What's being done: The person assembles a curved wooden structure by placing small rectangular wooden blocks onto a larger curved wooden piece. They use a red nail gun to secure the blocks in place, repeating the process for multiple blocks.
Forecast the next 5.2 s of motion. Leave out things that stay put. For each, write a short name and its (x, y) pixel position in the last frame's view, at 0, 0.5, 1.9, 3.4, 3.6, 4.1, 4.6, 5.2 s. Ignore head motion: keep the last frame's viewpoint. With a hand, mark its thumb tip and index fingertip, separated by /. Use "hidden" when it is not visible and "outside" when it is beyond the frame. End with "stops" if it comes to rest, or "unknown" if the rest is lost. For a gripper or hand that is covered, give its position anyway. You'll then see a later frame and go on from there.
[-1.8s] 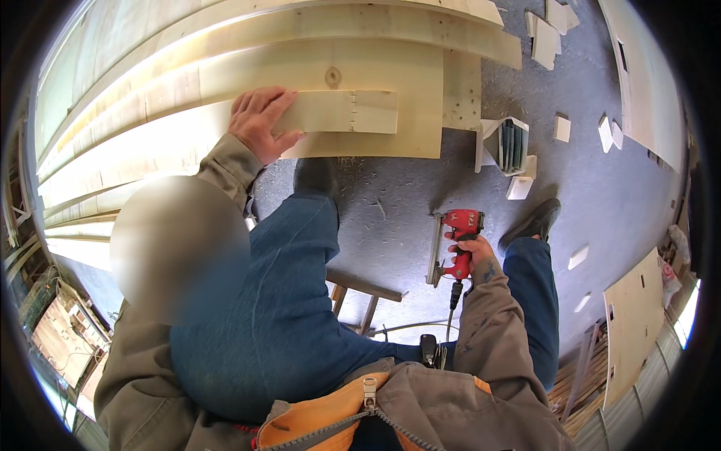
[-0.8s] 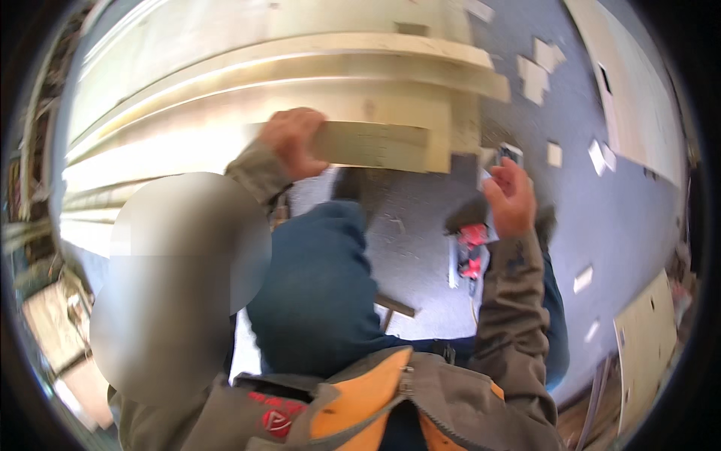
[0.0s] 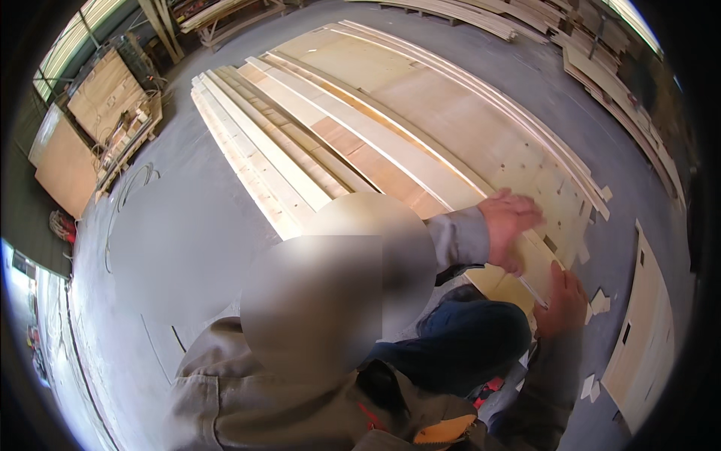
long wooden strip with nailed end block: (394, 152) (394, 167) (351, 177) (330, 189) (330, 186) (325, 188) (320, 189) (312, 172)
left hand: (513, 258)/(531, 217) (404, 173)/(418, 176) (344, 172)/(353, 172) (375, 241)/(395, 226) (374, 237)/(392, 222) (367, 239)/(381, 218) (363, 238)/(374, 218) (426, 228)/(439, 204)
right hand: (544, 301)/(558, 262) (524, 330)/(545, 280) (451, 299)/(468, 254) (454, 263)/(477, 242) (452, 264)/(471, 246) (447, 254)/(465, 236) (489, 280)/(510, 264) (516, 378)/(530, 373)

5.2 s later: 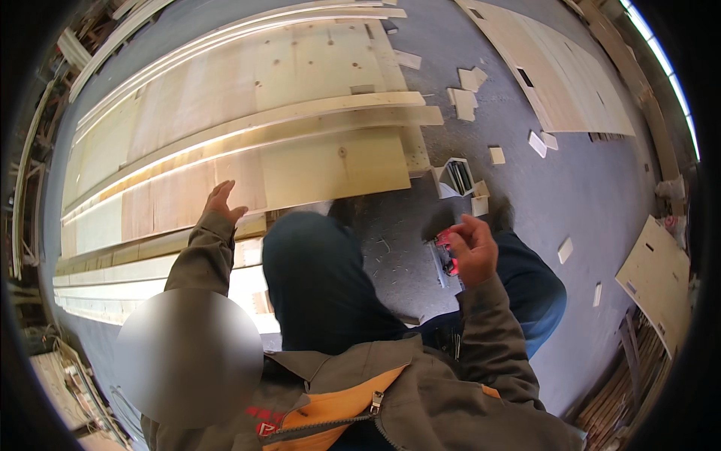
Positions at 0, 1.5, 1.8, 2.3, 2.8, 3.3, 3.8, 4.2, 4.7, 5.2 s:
long plain wooden strip: (220, 129) (246, 188) (245, 206) (240, 214) (245, 224) (239, 209) (234, 206) (215, 203) (235, 199) (235, 206)
small rectangular wooden block: (480, 206) (480, 206) (480, 206) (480, 206) (480, 206) (480, 206) (480, 206) (480, 206) (489, 209) (410, 158)
left hand: (243, 210)/(231, 182) (308, 191)/(314, 172) (310, 208)/(315, 188) (295, 213)/(300, 194) (253, 209)/(255, 194) (311, 192)/(310, 155) (315, 193)/(319, 163) (289, 194)/(293, 163) (343, 187)/(339, 151) (349, 182)/(344, 157)
right hand: (450, 238)/(459, 218) (463, 189)/(468, 184) (453, 203)/(456, 205) (441, 205)/(443, 212) (383, 180)/(390, 187) (402, 168)/(410, 165) (470, 243)/(478, 242) (471, 233)/(492, 224) (481, 220)/(497, 216) (418, 184)/(422, 156)

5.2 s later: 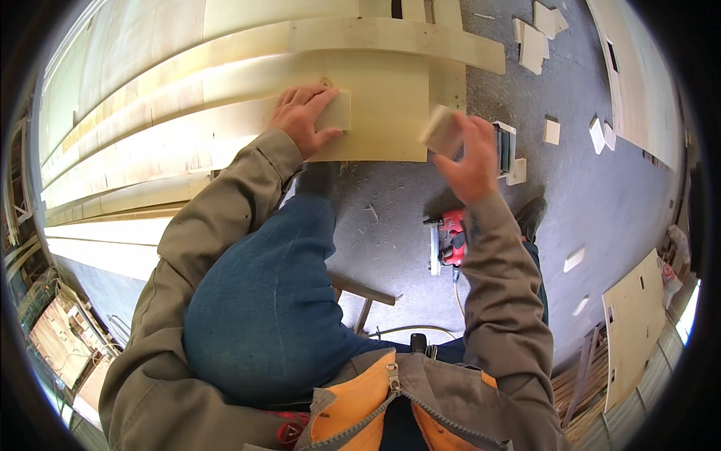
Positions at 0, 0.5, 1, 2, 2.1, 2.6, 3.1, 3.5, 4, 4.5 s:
long plain wooden strip: (197, 133) (209, 126) (212, 126) (217, 122) stops
small rectangular wooden block: (443, 131) (369, 113) (366, 115) (371, 116) stops
left hand: (336, 130)/(334, 90) (340, 135)/(337, 94) (343, 138)/(340, 91) (346, 135)/(337, 86) (337, 130)/(332, 87) (314, 115)/(324, 93) (315, 114)/(325, 94) (316, 115)/(326, 95) (347, 136)/(339, 87) (351, 140)/(351, 91)
right hand: (444, 154)/(461, 115) (383, 135)/(377, 93) (384, 129)/(373, 93) (384, 139)/(391, 100) stops

